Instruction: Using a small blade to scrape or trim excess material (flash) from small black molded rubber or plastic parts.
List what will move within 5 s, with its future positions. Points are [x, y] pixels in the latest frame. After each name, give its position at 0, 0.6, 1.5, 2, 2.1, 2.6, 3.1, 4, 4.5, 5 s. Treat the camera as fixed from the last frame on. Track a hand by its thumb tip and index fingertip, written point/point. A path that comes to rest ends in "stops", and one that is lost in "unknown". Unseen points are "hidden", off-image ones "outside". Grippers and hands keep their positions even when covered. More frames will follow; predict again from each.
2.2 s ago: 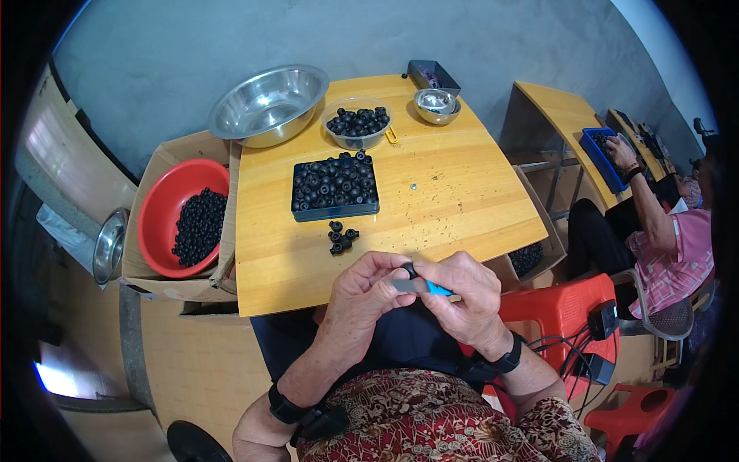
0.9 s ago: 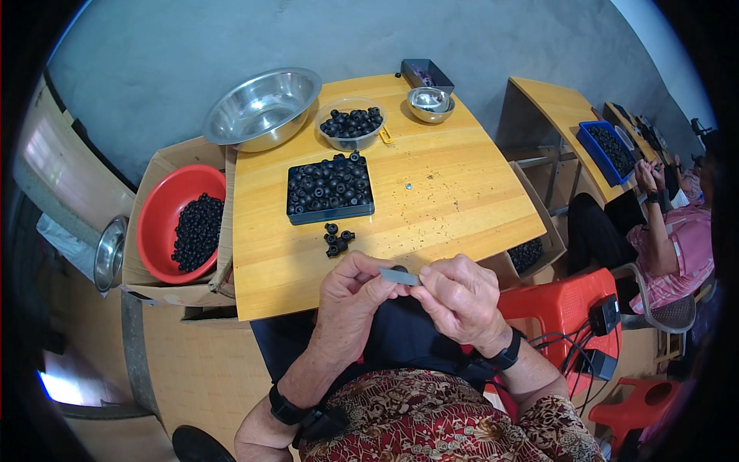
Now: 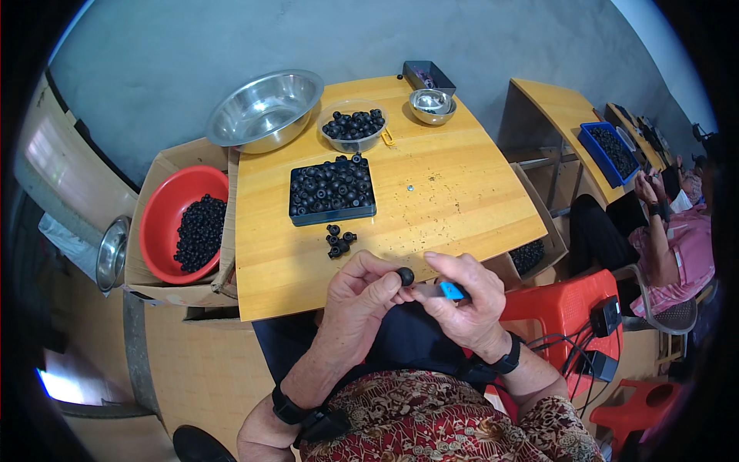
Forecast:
small knife with blue handle: [448, 290] [432, 302] [443, 281] [441, 284] [439, 287] [434, 281] [422, 286] [425, 279] [431, 285] [426, 287]
right hand: [415, 294]/[428, 255] [413, 293]/[417, 273] [415, 288]/[417, 261] [414, 291]/[415, 266] [413, 293]/[412, 269] [419, 290]/[433, 271] [407, 300]/[423, 279] [417, 290]/[427, 266] [418, 296]/[429, 271] [414, 294]/[426, 273]

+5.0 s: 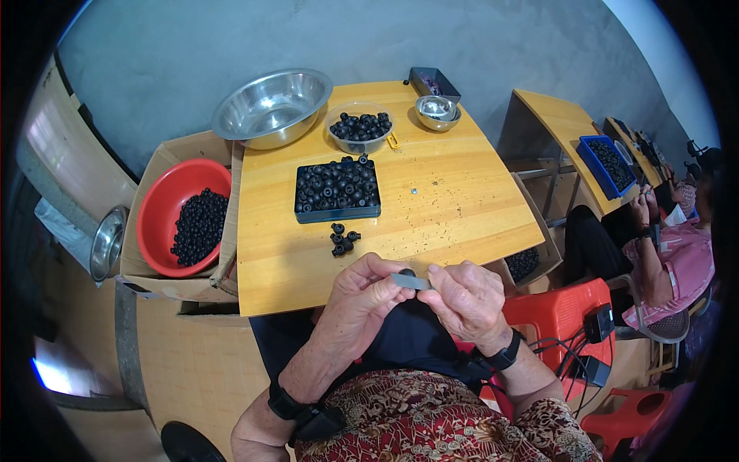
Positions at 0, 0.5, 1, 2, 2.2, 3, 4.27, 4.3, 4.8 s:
small knife with blue handle: [431, 286] [453, 277] [434, 306] [434, 297] [437, 291] [434, 289] [438, 220] [438, 218] [426, 214]
small round black molded part: [406, 276] [407, 271] [411, 272] [410, 274] [409, 273] [409, 272] [303, 254] [305, 253] [307, 237]
left hand: [394, 281]/[397, 272] [394, 274]/[397, 264] [400, 277]/[403, 271] [399, 274]/[400, 269] [395, 275]/[398, 263] [400, 280]/[397, 264] [301, 258]/[300, 249] [305, 257]/[304, 248] [301, 251]/[298, 232]
right hand: [419, 294]/[431, 273] [429, 284]/[446, 258] [419, 295]/[423, 270] [410, 290]/[416, 268] [409, 290]/[416, 263] [418, 291]/[416, 266] [435, 225]/[439, 218] [434, 223]/[439, 216] [455, 224]/[455, 212]

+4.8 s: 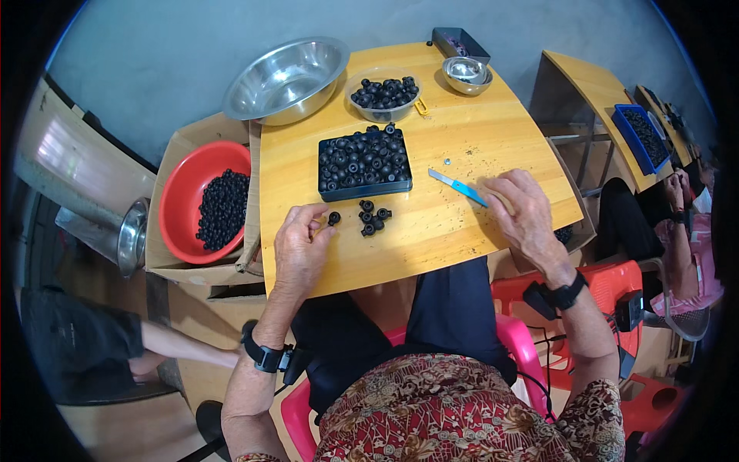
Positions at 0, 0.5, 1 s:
left hand: [327, 230]/[323, 209] [250, 328]/[249, 325] [300, 406]/[302, 393]
right hand: [491, 198]/[491, 185] [510, 310]/[510, 307] [504, 337]/[503, 327]

